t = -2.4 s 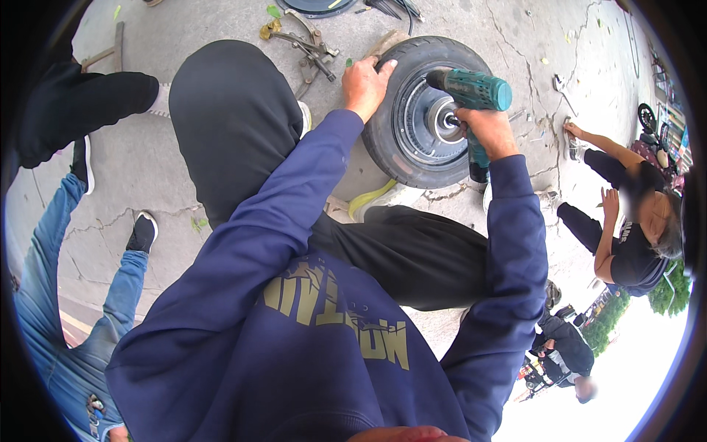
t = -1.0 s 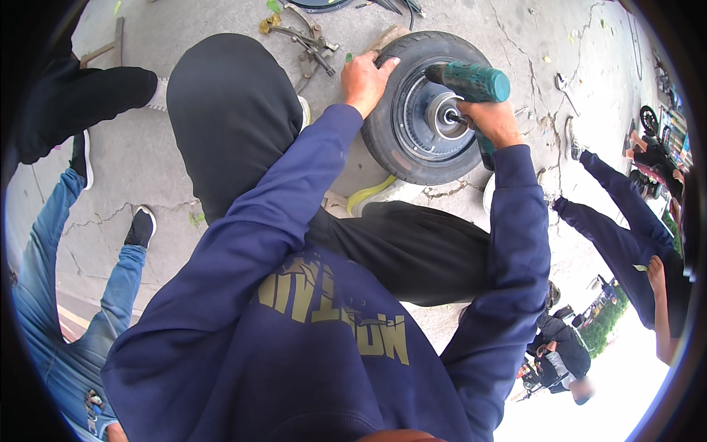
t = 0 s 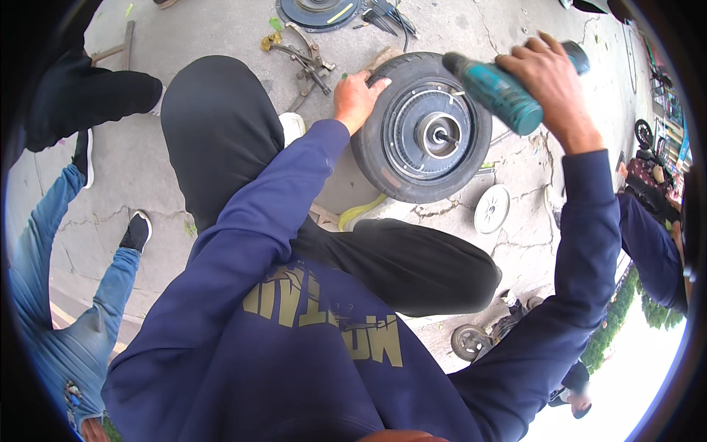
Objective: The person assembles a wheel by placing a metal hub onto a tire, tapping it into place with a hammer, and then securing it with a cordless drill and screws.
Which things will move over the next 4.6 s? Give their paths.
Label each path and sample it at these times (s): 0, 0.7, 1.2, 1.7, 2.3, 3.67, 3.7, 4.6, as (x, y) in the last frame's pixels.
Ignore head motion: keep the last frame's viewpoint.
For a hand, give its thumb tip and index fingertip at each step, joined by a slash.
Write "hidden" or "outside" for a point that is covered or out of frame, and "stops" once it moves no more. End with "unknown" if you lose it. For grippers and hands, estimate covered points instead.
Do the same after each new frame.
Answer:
teal cordless drill: (503, 94) (472, 263) (441, 240) (396, 237) (407, 214) (440, 154) (441, 153) (441, 129)
small metal screw: hidden (442, 138) (433, 145) (400, 144) (395, 135) (396, 119) (396, 119) hidden
handful of dark screws: hidden (424, 145) (415, 152) (379, 152) hidden hidden hidden hidden
left hand: (389, 83)/(366, 75) (438, 134)/(457, 127) (436, 130)/(445, 132) (408, 135)/(414, 135) (399, 128)/(394, 137) (398, 124)/(400, 115) (398, 125)/(401, 115) (355, 102)/(356, 105)
right hand: (517, 78)/(507, 65) (445, 257)/(458, 239) (414, 235)/(420, 223) (393, 227)/(401, 219) (383, 208)/(389, 200) (416, 167)/(422, 161) (417, 167)/(423, 160) (425, 151)/(434, 142)

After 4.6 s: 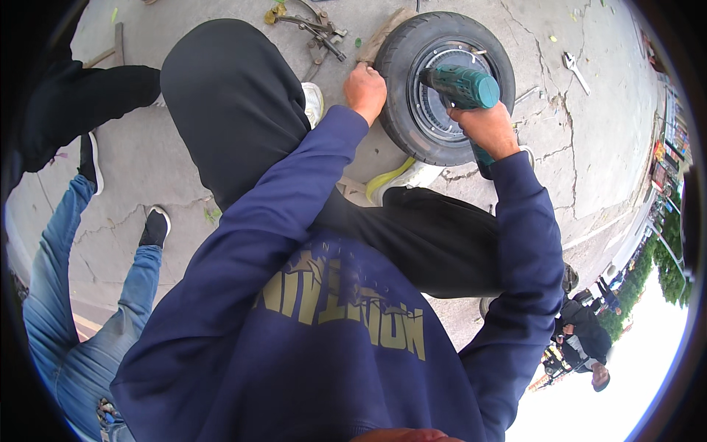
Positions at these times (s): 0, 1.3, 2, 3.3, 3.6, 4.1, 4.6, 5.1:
teal cordless drill: (464, 87) (441, 82) (449, 79) (465, 90) (633, 167) (557, 262) (555, 242) (534, 266)
handful of dark screws: hidden hidden hidden hidden hidden (486, 126) (527, 102) (549, 157)
left hand: (369, 66)/(370, 70) (360, 73)/(361, 74) (361, 65)/(360, 72) (395, 67)/(367, 66) (383, 57)/(369, 62) (506, 108)/(508, 120) (550, 104)/(544, 104) (572, 157)/(571, 156)
right hand: (450, 110)/(458, 101) (443, 103)/(448, 95) (449, 103)/(454, 95) (485, 83)/(480, 77) (628, 162)/(641, 148) (556, 248)/(553, 233) (548, 232)/(541, 216) (523, 257)/(524, 239)

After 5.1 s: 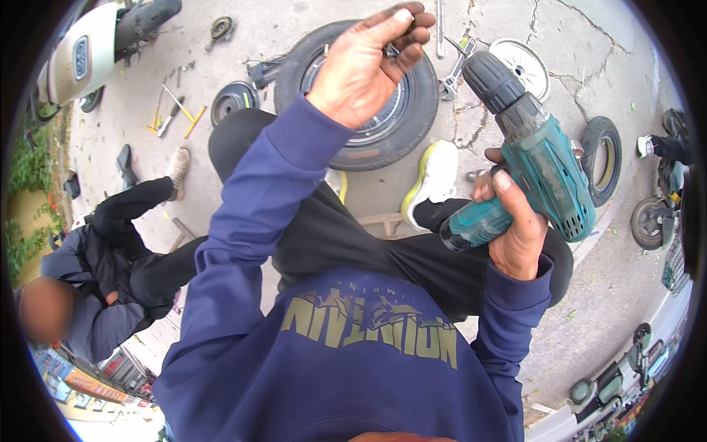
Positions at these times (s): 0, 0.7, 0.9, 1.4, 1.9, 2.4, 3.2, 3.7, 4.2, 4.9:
teal cordless drill: (541, 164) (467, 179) (465, 170) (481, 173) (461, 119) (453, 101) (455, 97) (448, 87) (435, 74) (437, 74)
small metal screw: (413, 19) (373, 77) (374, 78) (416, 104) (414, 98) (410, 98) (410, 96) (408, 101) hidden hidden
handful of dark screws: (391, 50) (360, 105) (360, 107) hidden hidden hidden hidden hidden hidden hidden
left hand: (396, 15)/(413, 12) (358, 64)/(375, 73) (361, 68)/(376, 74) (410, 95)/(423, 104) (413, 98)/(422, 95) (415, 100)/(414, 102) (415, 99)/(419, 103) (417, 100)/(433, 107) (423, 81)/(444, 110) (421, 79)/(435, 108)
right hand: (498, 172)/(497, 145) (421, 187)/(426, 164) (422, 180)/(427, 157) (445, 180)/(449, 170) (439, 137)/(442, 133) (438, 125)/(446, 122) (434, 119)/(440, 114) (443, 111)/(444, 99) (436, 98)/(437, 94) (437, 99)/(440, 95)

